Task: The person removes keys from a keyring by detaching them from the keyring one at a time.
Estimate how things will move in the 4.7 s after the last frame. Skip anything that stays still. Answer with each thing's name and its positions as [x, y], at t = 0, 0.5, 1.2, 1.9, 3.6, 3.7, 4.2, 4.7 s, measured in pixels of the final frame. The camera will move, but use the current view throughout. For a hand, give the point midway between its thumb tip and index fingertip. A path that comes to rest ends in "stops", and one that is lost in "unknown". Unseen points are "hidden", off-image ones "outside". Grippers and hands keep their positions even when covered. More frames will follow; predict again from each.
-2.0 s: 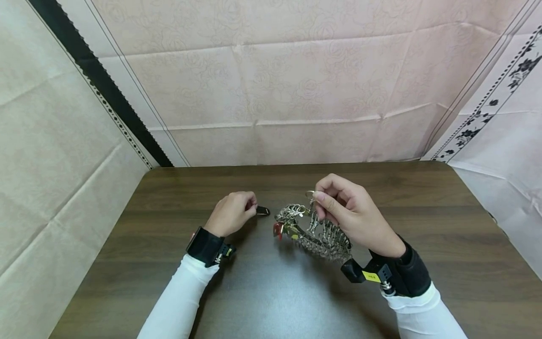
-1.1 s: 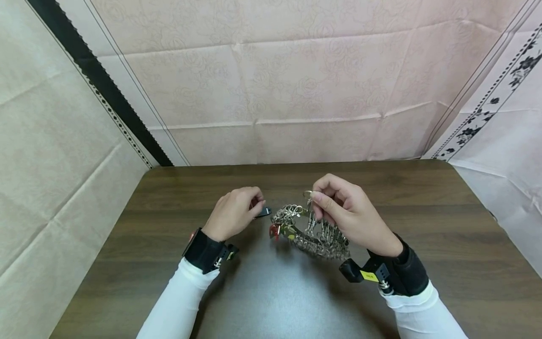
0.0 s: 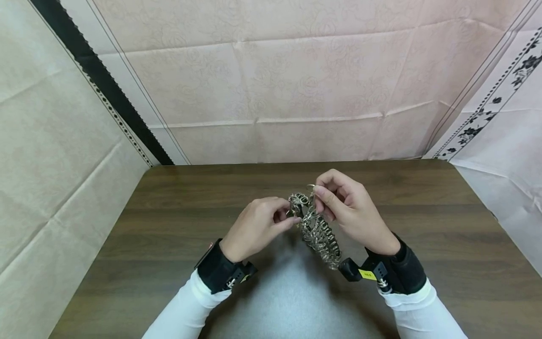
large metal key organizer ring with many clips: [315, 232] [305, 236] [312, 233] [287, 232] [286, 231] [286, 232] [288, 235] [285, 236]
key with yellow plastic tag: [294, 230] [293, 229] [268, 218] [268, 217] hidden hidden hidden hidden
right hand: [314, 192] [313, 192] [314, 191] [300, 211] unknown

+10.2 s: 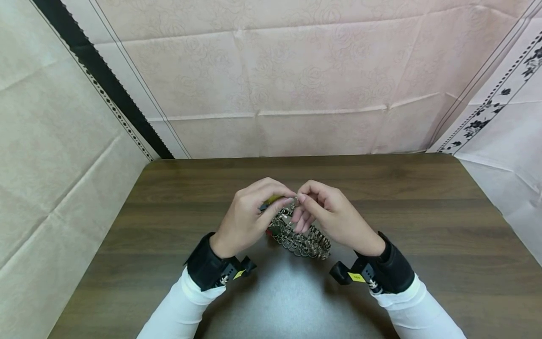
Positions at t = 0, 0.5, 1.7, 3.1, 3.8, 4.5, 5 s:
key with yellow plastic tag: [273, 200] [273, 200] [289, 222] [307, 216] stops

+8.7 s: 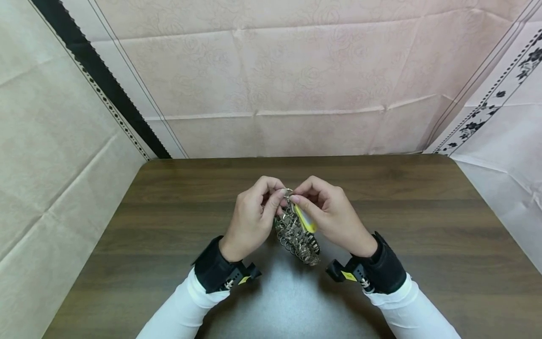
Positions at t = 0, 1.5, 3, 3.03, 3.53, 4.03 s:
key with yellow plastic tag: [305, 218] [325, 193] [333, 212] [333, 212] hidden hidden
right hand: [291, 199] [321, 181] [323, 203] [323, 203] [301, 198] [294, 202]

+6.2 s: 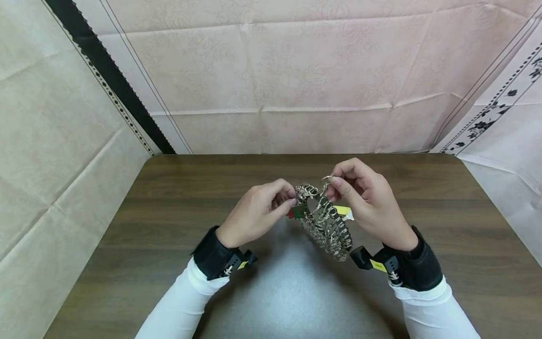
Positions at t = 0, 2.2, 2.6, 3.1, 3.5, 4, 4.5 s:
large metal key organizer ring with many clips: [323, 223] [293, 223] [293, 230] [296, 236] [289, 244] [289, 234] [290, 238]
left hand: [294, 202] [279, 182] [283, 186] [288, 191] [290, 193] [290, 193] [290, 199]
right hand: [330, 183] [306, 203] [298, 226] [295, 203] unknown

